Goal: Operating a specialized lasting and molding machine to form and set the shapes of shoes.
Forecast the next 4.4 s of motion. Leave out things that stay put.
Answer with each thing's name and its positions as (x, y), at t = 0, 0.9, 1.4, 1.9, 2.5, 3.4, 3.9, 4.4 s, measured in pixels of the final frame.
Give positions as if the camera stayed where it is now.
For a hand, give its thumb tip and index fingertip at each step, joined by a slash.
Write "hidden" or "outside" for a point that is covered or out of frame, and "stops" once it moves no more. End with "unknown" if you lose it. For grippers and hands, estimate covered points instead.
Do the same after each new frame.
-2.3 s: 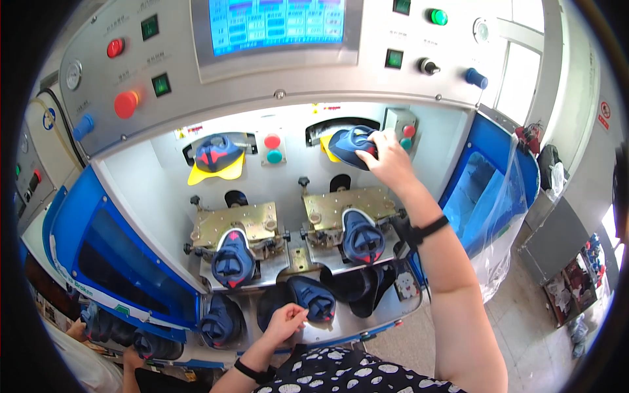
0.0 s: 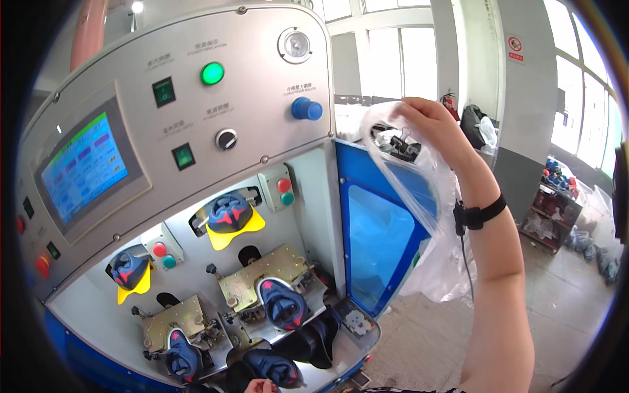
clear plastic bag: (428, 206) (432, 374) (447, 333) (420, 252) (312, 198) (377, 188) hidden hidden
left hand: (268, 382)/(269, 382) (402, 392)/(394, 385) (428, 352)/(435, 347) outside (370, 261)/(361, 248) (399, 247)/(389, 248) (412, 240)/(410, 239) (384, 250)/(380, 253)
right hand: (402, 112)/(395, 123) outside (466, 352)/(458, 342) (435, 232)/(428, 222) (346, 223)/(341, 214) (373, 203)/(361, 199) (377, 252)/(366, 253) (384, 224)/(379, 228)

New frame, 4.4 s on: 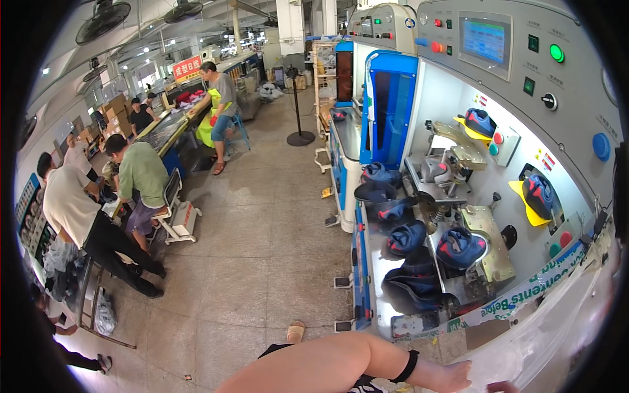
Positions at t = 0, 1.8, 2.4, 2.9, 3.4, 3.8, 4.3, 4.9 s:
navy shoe upper with red accents: (480, 122) (480, 122) (480, 122) (480, 122) (480, 122) (480, 122) (480, 122) (428, 141)
navy shoe upper with red accents: (376, 193) (379, 200) (372, 173) (383, 174) (383, 179) (385, 173) stops
left hand: (458, 389)/(458, 384) (300, 209)/(304, 207) (344, 170)/(357, 149) (369, 170)/(371, 162) (368, 166)/(374, 156) (373, 172)/(379, 165) (390, 176)/(393, 170) (389, 161)/(396, 167)
right hand: (488, 391)/(488, 384) (372, 206)/(375, 204) (381, 173)/(378, 173) (388, 194)/(390, 195) (426, 235)/(429, 235) (433, 249)/(444, 252) (443, 141)/(448, 134) (405, 153)/(412, 149)

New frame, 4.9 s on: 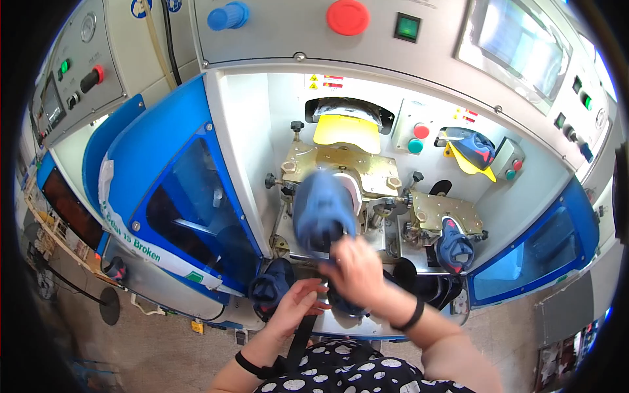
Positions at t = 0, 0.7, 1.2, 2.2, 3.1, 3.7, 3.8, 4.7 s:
navy shoe upper with red accents: (324, 214) (331, 230) (330, 229) (332, 231) stops
navy shoe upper with red accents: (453, 247) (453, 247) (453, 247) (453, 247) (474, 314) (443, 314) (439, 307) (328, 313)
navy shoe upper with red accents: (344, 303) (344, 303) (344, 303) hidden (354, 286) stops
stack of dark shoe uppers: (430, 288) (430, 288) (430, 288) (430, 288) (430, 288) (412, 284) (407, 284) (417, 298)
left hand: (313, 293)/(319, 283) (314, 251)/(327, 253) (317, 248)/(329, 252) (314, 260)/(322, 266) (362, 312)/(356, 301) (402, 322)/(414, 301) (398, 323)/(410, 303) (316, 308)/(323, 296)
right hand: (327, 266)/(336, 254) (326, 260)/(338, 254) (328, 257)/(340, 252) (314, 262)/(333, 228) (440, 319)/(445, 308) (418, 328)/(423, 315) (419, 341)/(424, 331) (365, 348)/(357, 344)

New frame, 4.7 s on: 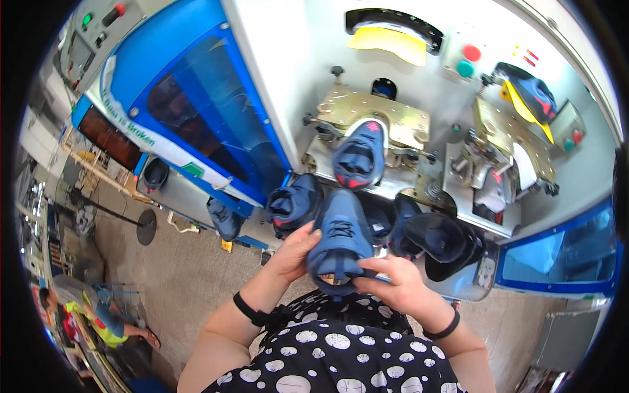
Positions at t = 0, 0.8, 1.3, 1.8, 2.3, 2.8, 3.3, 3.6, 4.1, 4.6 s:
navy shoe upper with red accents: (536, 96) (536, 96) (536, 96) (536, 96) (536, 96) (536, 96) (534, 139) (489, 233) (501, 199) (500, 195)
navy shoe upper with red accents: (340, 241) (289, 200) stops
navy shoe upper with red accents: (376, 218) (369, 218) (432, 225) (389, 121) (392, 30) stops
left hand: (324, 230)/(338, 219) (302, 251)/(290, 257) (393, 253)/(403, 219) (353, 164)/(364, 156) (306, 182)/(319, 184) (345, 198)/(350, 200) (408, 238)/(409, 243) (446, 251)/(452, 253) (488, 210)/(490, 220) (491, 211)/(491, 222)
right hand: (366, 291)/(358, 282) (360, 243)/(373, 243) (459, 238)/(452, 227) (396, 191)/(398, 157) (396, 46)/(411, 30) (458, 103)/(471, 95) (523, 180)/(534, 176) (466, 271)/(479, 268) (499, 223)/(515, 205) (498, 218)/(505, 199)

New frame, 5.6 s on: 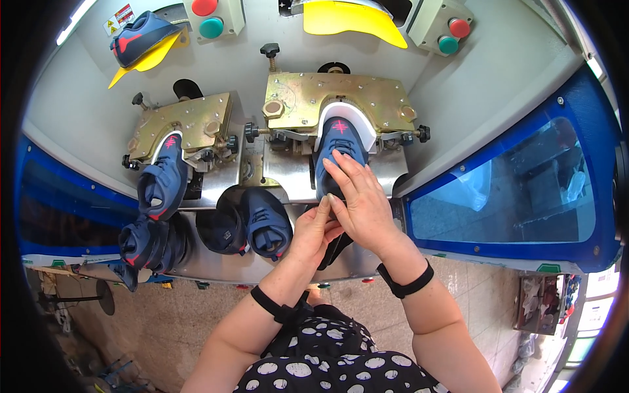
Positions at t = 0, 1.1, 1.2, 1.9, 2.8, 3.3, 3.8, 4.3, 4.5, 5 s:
navy shoe upper with red accents: (266, 224) (320, 145) (333, 105) (350, 0) stops
navy shoe upper with black lining: (220, 229) (220, 229) (220, 229) (220, 229) (257, 234) (272, 231) (290, 223) (303, 221) stops
stack of dark shoe uppers: (333, 251) (333, 251) (333, 251) (333, 251) (317, 234) (318, 243) (324, 237) stops
left hand: (325, 197)/(337, 206) (209, 255)/(213, 262) (209, 254)/(213, 261) (210, 252)/(212, 257) (274, 250)/(261, 241) (271, 257)/(266, 238) (289, 244)/(284, 228) (155, 207)/(172, 202) (165, 202)/(177, 201) (174, 206)/(185, 205)
right hand: (336, 199)/(330, 161) (321, 252)/(317, 244) (347, 201)/(348, 187) (423, 63)/(432, 47) (301, 266)/(298, 260) (328, 271)/(345, 231) (333, 259)/(348, 228) (195, 254)/(177, 231) (176, 232)/(167, 205) (188, 233)/(177, 209)

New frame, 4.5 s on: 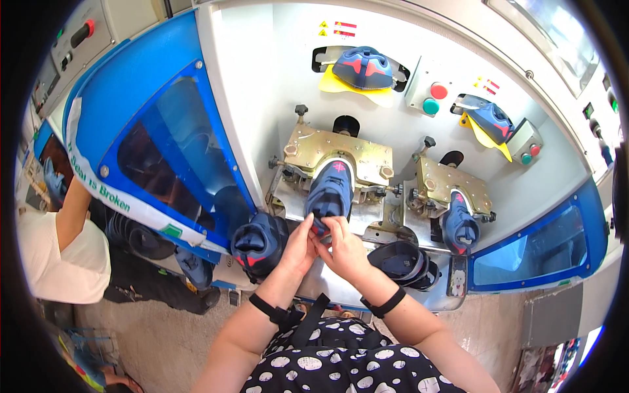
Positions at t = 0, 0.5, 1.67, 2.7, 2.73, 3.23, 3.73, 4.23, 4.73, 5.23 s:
navy shoe upper with red accents: (329, 196) (331, 197) (330, 196) (331, 196) (331, 196) (326, 248) (257, 221) (257, 239) stops
left hand: (309, 216)/(321, 219) (316, 222)/(323, 224) (311, 218)/(319, 224) (311, 219)/(319, 225) (311, 219)/(319, 225) (315, 282)/(313, 261) (278, 315)/(285, 302) (293, 321)/(301, 304) (312, 314)/(324, 299) (328, 296)/(334, 288)
right hand: (322, 245)/(327, 219) (328, 250)/(333, 226) (330, 251)/(331, 226) (331, 254)/(332, 227) (331, 254)/(332, 228) (326, 295)/(322, 285) (270, 260)/(263, 242) (322, 163)/(325, 137) (448, 89)/(444, 96) (360, 79)/(373, 74)

